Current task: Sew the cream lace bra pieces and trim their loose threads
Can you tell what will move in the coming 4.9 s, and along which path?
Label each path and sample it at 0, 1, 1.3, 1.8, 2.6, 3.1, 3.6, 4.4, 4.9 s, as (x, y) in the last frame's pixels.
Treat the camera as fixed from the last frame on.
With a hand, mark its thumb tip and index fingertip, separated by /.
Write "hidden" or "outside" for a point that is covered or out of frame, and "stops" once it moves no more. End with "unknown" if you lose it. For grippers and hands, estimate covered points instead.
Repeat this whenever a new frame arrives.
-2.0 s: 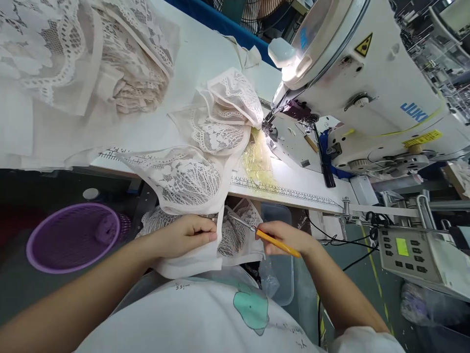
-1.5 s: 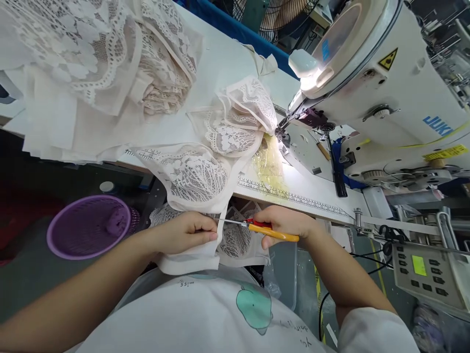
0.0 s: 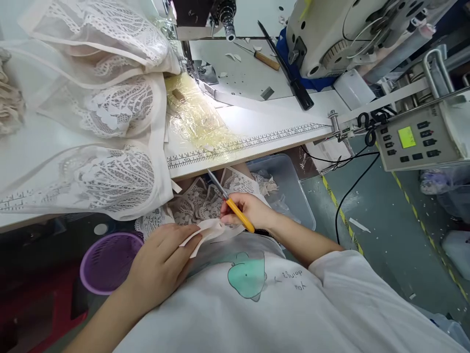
orange and red handled scissors: (228, 201) (213, 200) (238, 200) (236, 211) (236, 216) (228, 225) (231, 227) (242, 222) (256, 204)
cream lace bra piece: (206, 221) (203, 218) (201, 221) (198, 227) (190, 240) (198, 234) (201, 230) (187, 243) (216, 229)
left hand: (193, 246)/(205, 241) (219, 243)/(231, 242) (182, 225)/(192, 223) (179, 228)/(166, 198) (184, 236)/(180, 238) (186, 239)/(193, 224) (198, 224)/(195, 237) (174, 222)/(185, 226) (217, 216)/(211, 226)
right hand: (218, 229)/(224, 214) (221, 214)/(220, 203) (226, 226)/(226, 206) (218, 222)/(224, 214) (216, 231)/(225, 227) (203, 238)/(220, 228) (208, 254)/(214, 221) (215, 227)/(219, 229) (231, 227)/(241, 214)

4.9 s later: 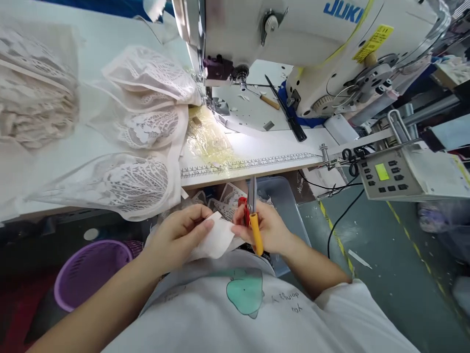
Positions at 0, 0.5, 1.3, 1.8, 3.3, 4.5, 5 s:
orange and red handled scissors: (253, 216) (259, 232) (262, 229) (249, 226) (334, 218) (110, 116) (161, 211)
cream lace bra piece: (217, 233) (226, 234) (225, 236) (222, 233) (220, 224) (229, 210) (229, 210)
cream lace bra piece: (140, 167) (140, 167) (140, 167) (140, 167) (140, 167) outside (96, 275)
left hand: (219, 221)/(212, 231) (229, 222)/(219, 234) (230, 222)/(219, 231) (224, 216)/(218, 228) (186, 270)/(200, 254) unknown
right hand: (230, 233)/(240, 224) (260, 263)/(273, 242) (253, 250)/(276, 236) (232, 231)/(253, 230) (311, 214)/(318, 214) (88, 148)/(105, 138) unknown

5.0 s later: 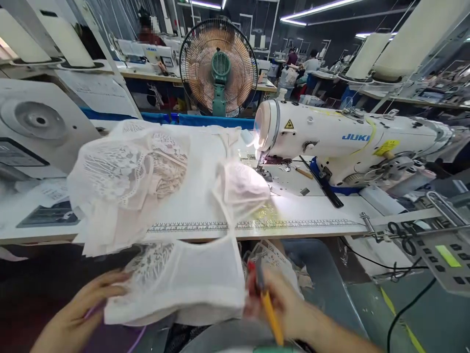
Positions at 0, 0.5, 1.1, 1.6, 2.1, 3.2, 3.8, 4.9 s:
orange and red handled scissors: (235, 250) (253, 339) (270, 336) (290, 340) (278, 283) (267, 274) (261, 272) (293, 286)
cream lace bra piece: (170, 302) (211, 330) (217, 318) (236, 319) (222, 321) (238, 295) (228, 286) (245, 295)
cream lace bra piece: (239, 191) (250, 242) (235, 212) (220, 182) stops

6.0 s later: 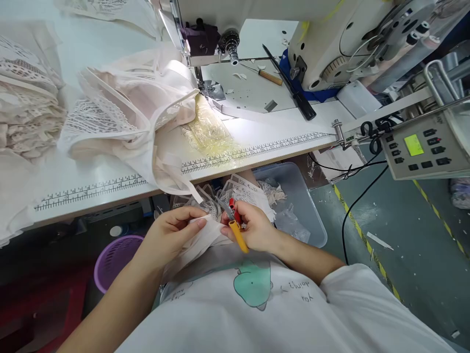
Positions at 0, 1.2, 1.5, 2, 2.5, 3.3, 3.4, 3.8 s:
orange and red handled scissors: (234, 223) (263, 215) (262, 213) (264, 211) (264, 212) (269, 206) (266, 207) (262, 206)
left hand: (208, 220)/(208, 223) (224, 209)/(218, 217) (223, 206)/(217, 214) (225, 207)/(216, 215) (225, 211)/(219, 211) (224, 205)/(217, 209) stops
right hand: (215, 237)/(227, 222) (259, 249)/(279, 224) (258, 248)/(283, 221) (252, 232)/(279, 222) (256, 238)/(275, 215) (256, 229)/(279, 213) (254, 235)/(276, 212) (242, 227)/(269, 211)

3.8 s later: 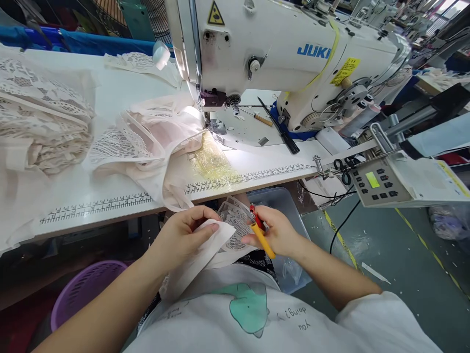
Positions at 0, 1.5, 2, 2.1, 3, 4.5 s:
orange and red handled scissors: (256, 226) (261, 236) (266, 237) (266, 237) (266, 237) (329, 227)
cream lace bra piece: (202, 255) (208, 256) (210, 256) (210, 255) (210, 255) (221, 246)
left hand: (221, 225)/(218, 226) (231, 233)/(231, 238) (233, 234)/(231, 239) (233, 235)/(231, 241) (235, 235)/(231, 241) (192, 281)/(205, 269)
right hand: (238, 244)/(262, 230) (256, 267)/(273, 241) (260, 266)/(277, 240) (261, 267)/(279, 241) (262, 272)/(277, 242) (313, 222)/(327, 226)

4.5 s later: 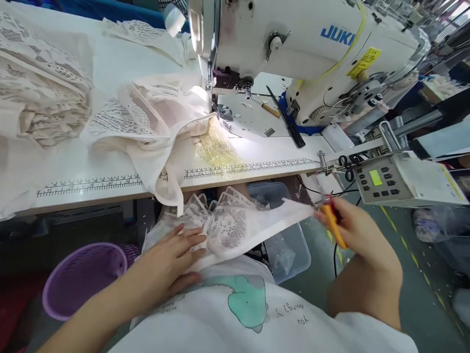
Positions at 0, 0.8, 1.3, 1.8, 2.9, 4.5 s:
orange and red handled scissors: (330, 218) (224, 175) (153, 130) (167, 146) (194, 317) (243, 236)
cream lace bra piece: (224, 230) (180, 265) stops
cream lace bra piece: (147, 120) (26, 85) outside (118, 224) (7, 298) (191, 229)
left hand: (194, 263)/(207, 252) outside unknown
right hand: (315, 213)/(328, 217) (202, 187)/(218, 186) (124, 129)/(151, 139) (150, 174)/(166, 159) (196, 330)/(202, 307) (220, 246)/(225, 239)

